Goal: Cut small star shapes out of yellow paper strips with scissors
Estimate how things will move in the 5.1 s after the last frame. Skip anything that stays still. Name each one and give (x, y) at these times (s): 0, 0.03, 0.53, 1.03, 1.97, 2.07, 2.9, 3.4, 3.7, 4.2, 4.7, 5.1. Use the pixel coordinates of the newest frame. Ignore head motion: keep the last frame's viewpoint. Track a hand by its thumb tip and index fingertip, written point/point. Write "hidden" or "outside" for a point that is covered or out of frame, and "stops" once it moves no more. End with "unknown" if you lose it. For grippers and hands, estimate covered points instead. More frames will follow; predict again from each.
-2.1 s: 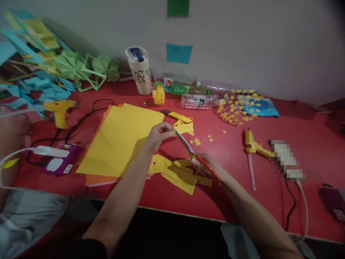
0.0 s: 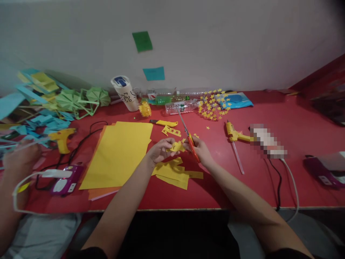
red-handled scissors: (190, 139) (190, 139) (203, 131) (198, 134) (192, 140) (191, 139) (181, 152) stops
yellow paper strip with star cutouts: (178, 147) (178, 147) (189, 136) (184, 136) (174, 140) (167, 135) (162, 133) stops
left hand: (173, 148)/(172, 147) (173, 148)/(172, 148) (175, 146)/(175, 146) (182, 146)/(179, 144) (177, 140)/(175, 143) (170, 136)/(168, 139) unknown
right hand: (180, 145)/(185, 144) (180, 145)/(186, 143) (188, 137)/(195, 137) (185, 140)/(191, 139) (180, 142)/(187, 148) (180, 143)/(188, 150) (173, 158)/(186, 161) stops

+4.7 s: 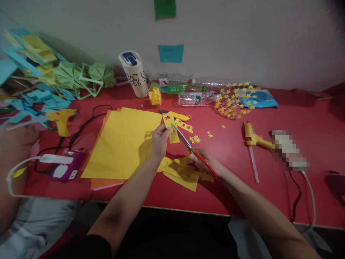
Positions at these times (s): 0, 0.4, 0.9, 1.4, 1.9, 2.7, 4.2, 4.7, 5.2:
left hand: (172, 127)/(169, 133) (172, 127)/(170, 132) (172, 127)/(172, 130) (170, 126)/(167, 130) (171, 128)/(169, 135) (173, 129)/(167, 135) (171, 127)/(166, 131) (175, 129)/(172, 125) (170, 127)/(164, 125)

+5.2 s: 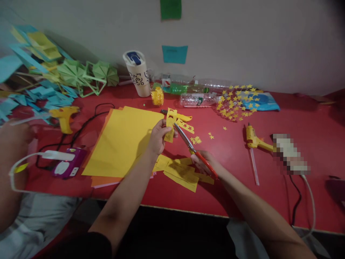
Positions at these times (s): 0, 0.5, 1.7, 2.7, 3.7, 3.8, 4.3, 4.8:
left hand: (172, 127)/(166, 125) (173, 125)/(167, 128) (173, 128)/(168, 130) (175, 127)/(168, 130) (174, 128)/(169, 130) (174, 128)/(168, 130) stops

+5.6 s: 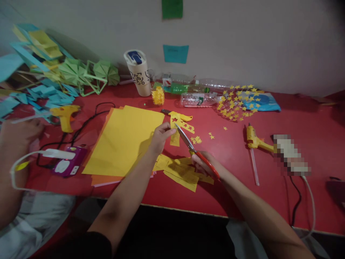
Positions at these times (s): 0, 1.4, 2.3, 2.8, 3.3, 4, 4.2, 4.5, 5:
yellow paper strip with star cutouts: (175, 129) (177, 124) (170, 122) (168, 122) (169, 125) stops
left hand: (177, 130)/(172, 133) (175, 128)/(170, 128) (169, 123)/(163, 122) (172, 125)/(171, 129) (173, 128)/(171, 133) stops

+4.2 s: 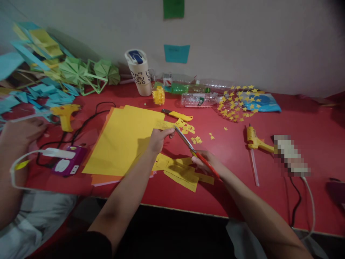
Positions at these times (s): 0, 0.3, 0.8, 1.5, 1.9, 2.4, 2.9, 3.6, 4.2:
left hand: (174, 129)/(173, 134) (174, 129)/(173, 134) (174, 130)/(172, 134) (174, 129)/(172, 135) (173, 126)/(172, 133) (179, 126)/(175, 134) (180, 125)/(178, 137) (181, 125)/(178, 136) (177, 126)/(176, 133)

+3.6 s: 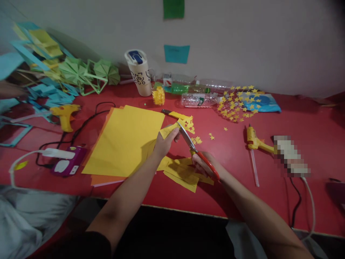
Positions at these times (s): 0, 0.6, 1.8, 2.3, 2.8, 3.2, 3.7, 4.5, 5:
yellow paper strip with star cutouts: (173, 128) (172, 127) (170, 118) (173, 117) stops
left hand: (180, 126)/(178, 136) (177, 126)/(176, 134) (173, 125)/(169, 131) (172, 125)/(169, 130) (173, 125)/(171, 131) (173, 125)/(171, 131) (174, 125)/(171, 131) (174, 125)/(171, 131) (171, 125)/(169, 130)

